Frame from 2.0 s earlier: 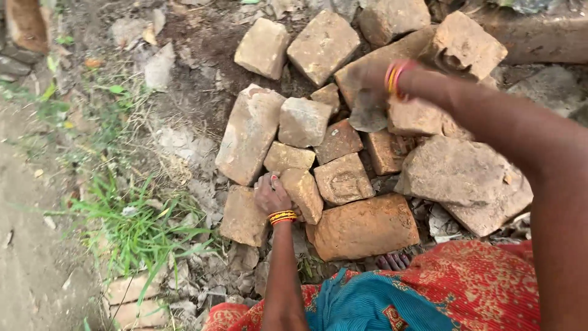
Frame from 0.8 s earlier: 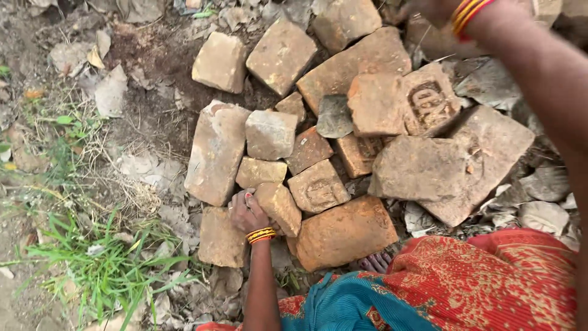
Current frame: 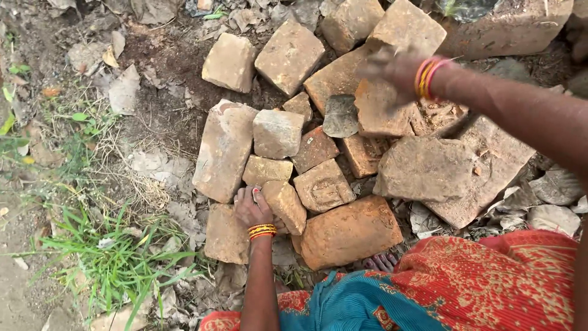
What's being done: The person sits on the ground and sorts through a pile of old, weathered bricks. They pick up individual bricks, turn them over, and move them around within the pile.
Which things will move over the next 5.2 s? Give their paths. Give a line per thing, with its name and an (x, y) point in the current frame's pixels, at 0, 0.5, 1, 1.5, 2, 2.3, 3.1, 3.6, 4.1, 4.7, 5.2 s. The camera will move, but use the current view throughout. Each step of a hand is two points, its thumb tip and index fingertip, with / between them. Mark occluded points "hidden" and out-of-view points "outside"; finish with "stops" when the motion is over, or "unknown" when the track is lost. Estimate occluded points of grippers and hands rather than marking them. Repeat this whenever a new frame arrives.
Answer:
orange chipped half brick: (381, 109) (376, 103) (431, 95) (434, 88) stops
pale yellow half brick: (229, 63) (229, 63) (229, 63) (229, 63) (229, 63) (211, 57) (233, 82) (326, 110) (311, 104) (325, 91) (342, 95)
left hand: (257, 191)/(257, 187) (256, 189)/(257, 187) (257, 186)/(257, 183) (255, 186)/(256, 183) (253, 188)/(255, 184) (259, 188)/(258, 185) (258, 195)/(258, 191) (251, 189)/(247, 189) (248, 191)/(253, 188) stops
right hand: (384, 116)/(357, 73) (387, 141)/(346, 88) (441, 116)/(429, 79) (378, 120)/(356, 100) (264, 114)/(228, 67) (224, 104)/(190, 45) (258, 107)/(210, 60) (342, 141)/(301, 103) (342, 129)/(285, 88) (341, 118)/(309, 74) (280, 137)/(265, 96)

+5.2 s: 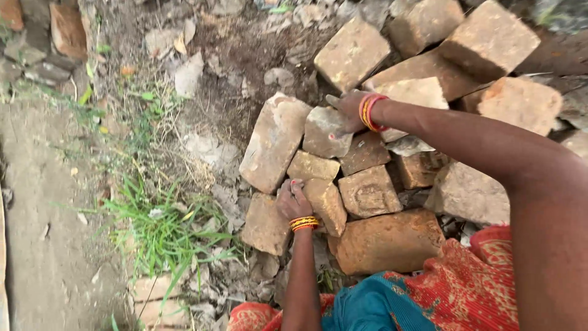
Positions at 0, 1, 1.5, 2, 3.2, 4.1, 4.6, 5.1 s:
orange chipped half brick: (517, 106) (517, 106) (517, 106) (517, 106) (517, 106) (504, 128) (503, 123) (482, 113)
pale yellow half brick: (412, 103) (412, 103) (400, 115) (397, 116) (396, 122) stops
whitish grey half brick: (327, 131) (331, 118) (336, 120) stops
left hand: (294, 183)/(297, 182) (293, 184)/(296, 183) (295, 185)/(297, 185) (294, 185)/(297, 184) (298, 187)/(293, 183) (298, 187)/(301, 185) (296, 184)/(293, 181) (315, 198)/(303, 182)
right hand: (336, 140)/(327, 97) (345, 119)/(318, 93) (414, 150)/(376, 107) (404, 152)/(368, 103) (428, 160)/(439, 157) (478, 163)/(510, 87) (495, 161)/(503, 85) (466, 202)/(455, 154)

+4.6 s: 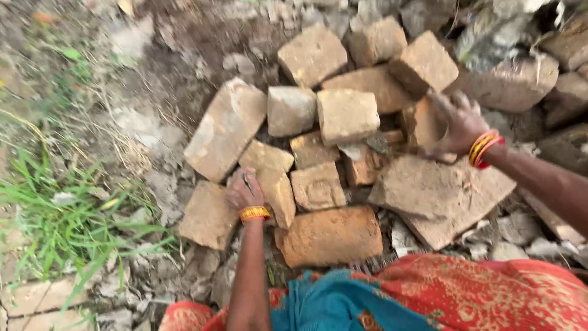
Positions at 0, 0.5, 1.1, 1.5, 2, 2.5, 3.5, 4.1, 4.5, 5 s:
orange chipped half brick: (430, 124) (414, 113) stops
half brick with stamped letters: (277, 196) (277, 196) (277, 196) (277, 196) (281, 188) (276, 148) (273, 155) stops
large rough grey-brown brick: (420, 187) (420, 187) (420, 187) (420, 187) (420, 187) (420, 187) (420, 179) (397, 193) (342, 172) (341, 186)
left hand: (249, 174)/(246, 171) (269, 187)/(257, 171) (279, 221)/(268, 174) (281, 220)/(269, 173) (285, 219)/(271, 168) (295, 186)/(285, 148) (401, 174)/(385, 152) (377, 181)/(369, 164) (349, 167)/(339, 149) (353, 173)/(344, 153)
right hand: (424, 155)/(431, 92) (403, 188)/(395, 147) (399, 185)/(396, 145) (401, 181)/(399, 147) (400, 177)/(398, 146) (402, 175)/(403, 145) (437, 167)/(441, 152) (426, 187)/(426, 176) (363, 205)/(369, 174) (381, 203)/(401, 156)

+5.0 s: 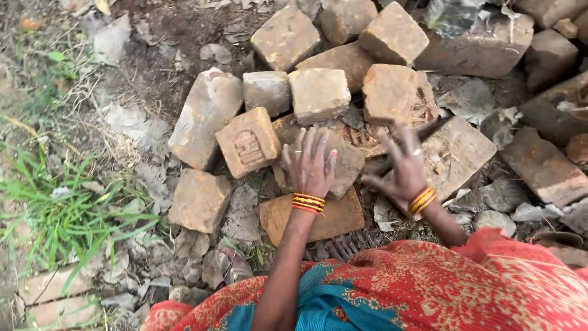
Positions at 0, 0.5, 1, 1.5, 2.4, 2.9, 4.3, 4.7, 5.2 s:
tan half brick: (393, 35) (393, 35) (393, 35) (393, 35) (396, 32) (414, 86) (445, 84) stops
orange chipped half brick: (390, 93) (380, 87) (395, 128) (412, 135) stops
pale yellow half brick: (319, 94) (319, 94) (319, 94) (319, 94) (319, 94) (319, 94) (356, 70) (367, 68) (383, 65)
left hand: (334, 152)/(323, 132) (336, 146)/(324, 124) (338, 147)/(326, 124) (341, 159)/(328, 130) (353, 170)/(344, 138) (351, 168)/(344, 136) (342, 151)/(332, 124) (340, 149)/(326, 119) (331, 142)/(311, 119)
right hand: (363, 179)/(380, 131) (384, 126)/(362, 62) (390, 163)/(370, 107) (405, 111)/(379, 64) (388, 70)/(395, 5) (403, 106)/(400, 72) (358, 103)/(348, 48) (347, 91)/(340, 41) (271, 111)/(247, 70)

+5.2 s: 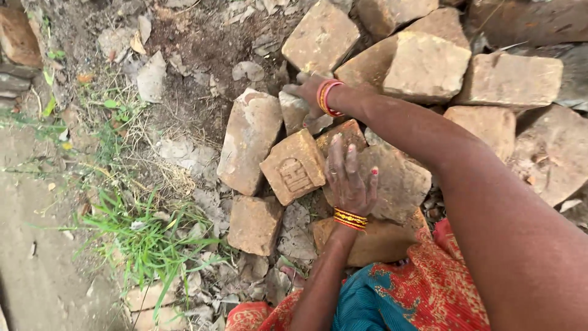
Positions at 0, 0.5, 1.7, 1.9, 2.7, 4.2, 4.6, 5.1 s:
whitish grey half brick: (301, 110) (331, 103) (359, 106) stops
half brick with stamped letters: (294, 166) (294, 166) (296, 170) (305, 174) (306, 171) (297, 221) stops
large rough grey-brown brick: (386, 182) (386, 182) (375, 196) (381, 205) (369, 206) stops
square brown half brick: (254, 224) (254, 224) (254, 224) (254, 224) (254, 224) (247, 226) (248, 225) (252, 252)
left hand: (374, 168)/(350, 147) (375, 171)/(351, 146) (288, 189)/(291, 147) (293, 213)/(300, 157) (317, 199)/(320, 140) (285, 235)/(248, 191) (283, 238)/(252, 190) (269, 221)/(250, 182)
right hand: (309, 128)/(282, 88) (323, 121)/(335, 77) (370, 205)/(362, 168) (380, 205)/(372, 173) (381, 201)/(375, 171) stops

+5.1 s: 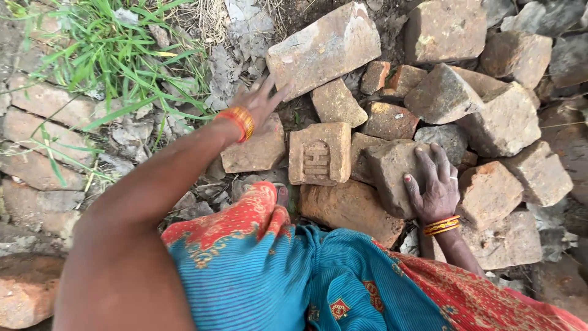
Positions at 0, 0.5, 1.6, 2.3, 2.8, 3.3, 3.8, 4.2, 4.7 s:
small yellowish brick piece: (338, 103) (338, 103) (344, 116) (367, 86) (354, 87) stops
long pale whole brick: (323, 51) (323, 51) (323, 51) (323, 51) (322, 55) (321, 49) (320, 45) (306, 53) (303, 50)
left hand: (273, 133)/(293, 81) (320, 89)/(348, 48) (343, 108)/(362, 107) (337, 122)/(363, 58) (347, 65)/(343, 32) (309, 89)/(331, 15) (313, 91)/(337, 15) (284, 91)/(306, 24) (347, 116)/(366, 78)
right hand: (405, 176)/(419, 150) (407, 173)/(422, 147) (405, 178)/(421, 152) (406, 178)/(422, 151) (406, 179)/(421, 154) (408, 180)/(425, 155) (409, 181)/(426, 155) (409, 182)/(425, 156) (459, 149)/(470, 93)

